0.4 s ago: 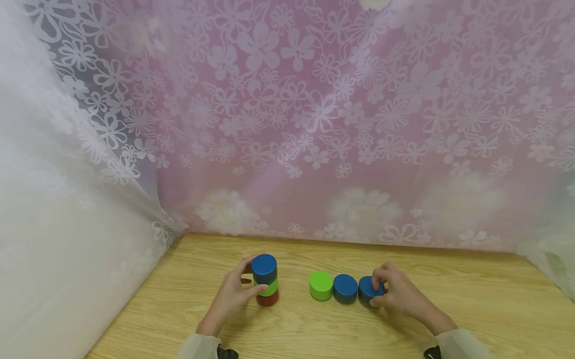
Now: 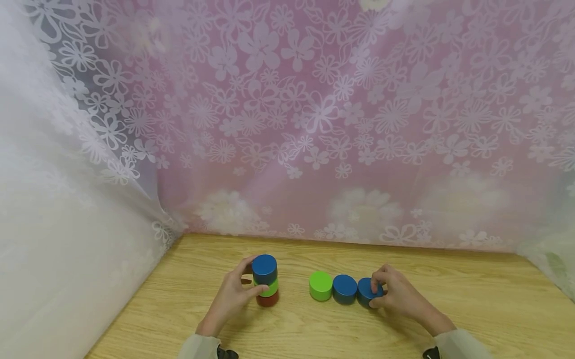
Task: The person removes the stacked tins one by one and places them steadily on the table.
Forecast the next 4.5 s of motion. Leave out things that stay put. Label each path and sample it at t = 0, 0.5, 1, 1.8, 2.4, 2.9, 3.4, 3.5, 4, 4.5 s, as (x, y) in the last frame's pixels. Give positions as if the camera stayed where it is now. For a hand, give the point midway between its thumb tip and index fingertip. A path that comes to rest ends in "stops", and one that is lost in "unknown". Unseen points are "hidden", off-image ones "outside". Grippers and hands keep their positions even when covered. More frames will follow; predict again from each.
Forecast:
left hand: (272, 270) (272, 270) (272, 273) (274, 281) stops
right hand: (378, 299) (372, 280) (347, 262) (307, 255) (275, 267) (266, 270) (267, 272) (266, 273) (270, 272) (278, 269)

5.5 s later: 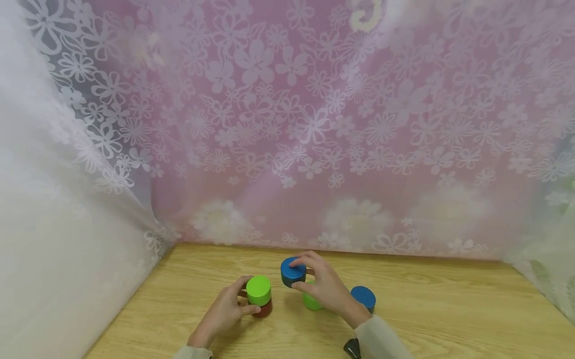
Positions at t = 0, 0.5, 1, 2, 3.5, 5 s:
blue round tin: (293, 272) (311, 271) (332, 269) (350, 274) (386, 287) (387, 302)
right hand: (295, 274) (313, 272) (333, 272) (353, 275) (390, 294) (384, 293)

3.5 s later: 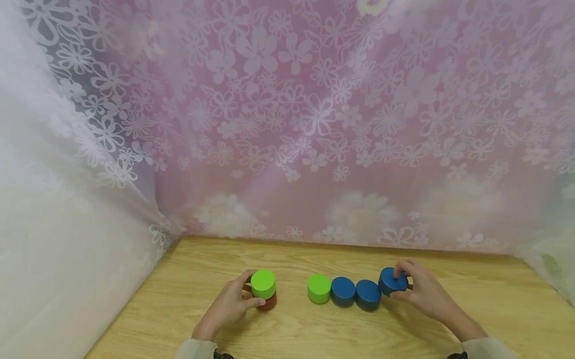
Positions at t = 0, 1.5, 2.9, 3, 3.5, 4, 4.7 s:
blue round tin: (393, 282) (393, 298) stops
green round tin: (263, 283) (263, 283) (263, 283) (263, 283) (263, 283) (264, 286) (293, 271)
right hand: (396, 289) (390, 289) (290, 271) (285, 273) (268, 281) (265, 287) (295, 273)

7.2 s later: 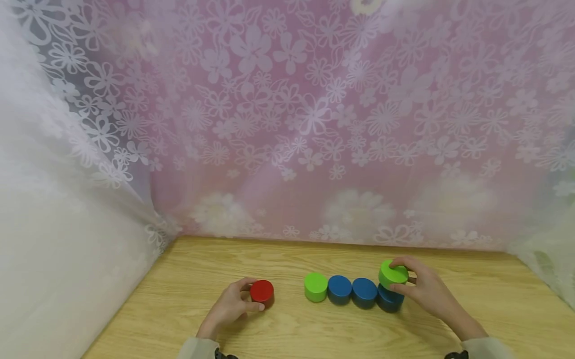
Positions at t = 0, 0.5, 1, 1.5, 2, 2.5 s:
green round tin: (393, 274) (411, 281) (419, 287) (418, 299) stops
right hand: (392, 276) (409, 283) (420, 290) (418, 299) (416, 292) (423, 273)

